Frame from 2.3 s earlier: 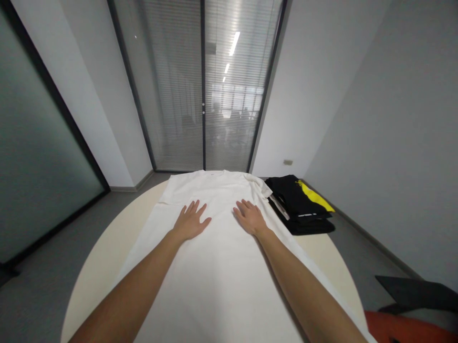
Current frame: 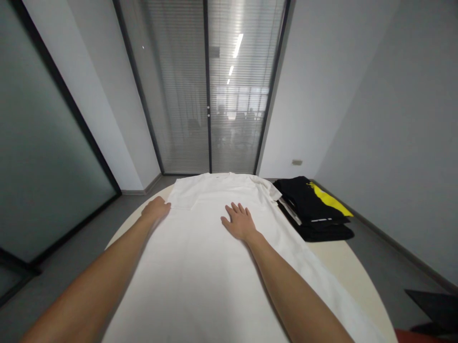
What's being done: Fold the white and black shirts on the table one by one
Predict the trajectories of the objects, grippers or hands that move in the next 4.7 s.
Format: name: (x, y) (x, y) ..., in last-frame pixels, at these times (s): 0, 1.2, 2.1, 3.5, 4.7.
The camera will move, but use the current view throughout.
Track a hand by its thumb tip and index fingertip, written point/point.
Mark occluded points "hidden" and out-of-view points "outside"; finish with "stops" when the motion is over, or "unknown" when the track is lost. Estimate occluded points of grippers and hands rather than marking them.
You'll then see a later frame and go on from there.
left hand: (170, 204)/(165, 204) (198, 201)/(199, 193) (210, 230)/(205, 222) (198, 303)/(201, 274) outside

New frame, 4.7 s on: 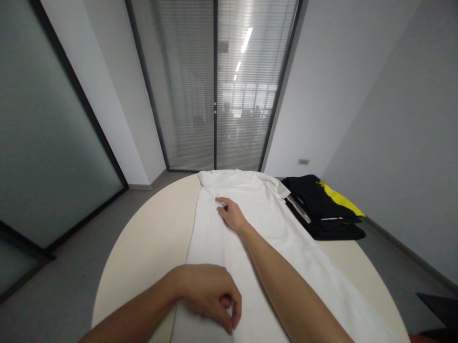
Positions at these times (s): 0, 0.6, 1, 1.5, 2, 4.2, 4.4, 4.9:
white T-shirt: (236, 245) (235, 244) (238, 244) (240, 245) (240, 245) (245, 219) stops
left hand: outside/(232, 331) (248, 339)/(244, 328) (255, 336)/(248, 326) (237, 263)/(240, 258) (227, 246)/(223, 224) (214, 212)/(212, 199) stops
right hand: (220, 207)/(216, 199) (227, 207)/(223, 199) (229, 206)/(223, 199) (222, 209)/(222, 202) (222, 214)/(223, 204) (211, 179)/(218, 165) (207, 178)/(211, 171) (200, 179)/(201, 179)

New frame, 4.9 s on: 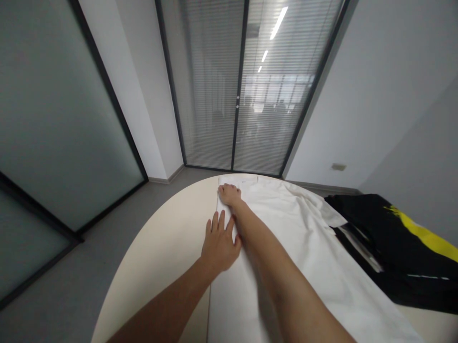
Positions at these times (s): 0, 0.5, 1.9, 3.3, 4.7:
white T-shirt: (281, 252) (280, 253) (274, 263) (299, 310) (272, 319)
right hand: (221, 187)/(221, 187) (234, 189)/(233, 185) (236, 199)/(239, 191) outside outside

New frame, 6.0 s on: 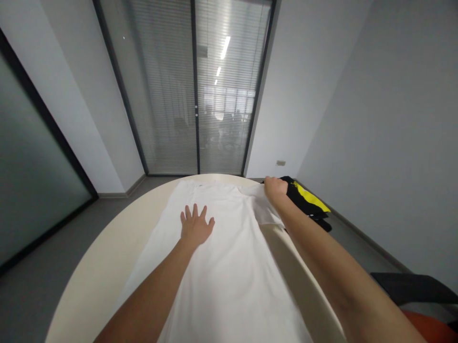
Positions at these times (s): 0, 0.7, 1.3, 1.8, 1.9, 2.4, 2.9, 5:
right hand: (268, 185)/(268, 184) (266, 189)/(273, 180) (270, 174)/(275, 170) (228, 189)/(228, 181) (231, 197)/(229, 192) (229, 213)/(230, 212) (227, 211)/(228, 212) (244, 191)/(247, 191)

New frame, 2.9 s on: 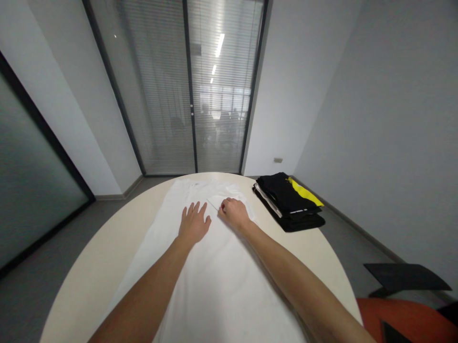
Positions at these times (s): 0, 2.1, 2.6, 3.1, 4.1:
left hand: (207, 216)/(206, 204) (220, 222)/(222, 210) (220, 222)/(223, 210) (221, 223)/(227, 216) (217, 219)/(220, 213)
right hand: (222, 208)/(224, 209) (240, 188)/(243, 188) unknown

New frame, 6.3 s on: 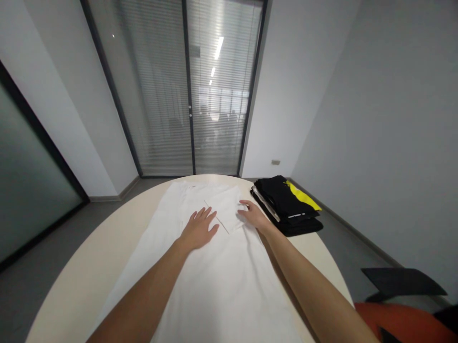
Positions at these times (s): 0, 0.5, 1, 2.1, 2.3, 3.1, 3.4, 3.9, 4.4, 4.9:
white T-shirt: (205, 250) (202, 249) (195, 247) (184, 250) (180, 249) (183, 249) stops
left hand: (217, 225)/(216, 213) (213, 218)/(215, 210) (202, 204)/(206, 200) (198, 216)/(201, 200) unknown
right hand: (240, 211)/(240, 202) (235, 210)/(231, 192) (202, 226)/(206, 203) (196, 316)/(202, 292) (189, 336)/(184, 297) (188, 315)/(174, 320) (213, 240)/(220, 241) (220, 245)/(224, 250) (212, 259)/(220, 244) outside

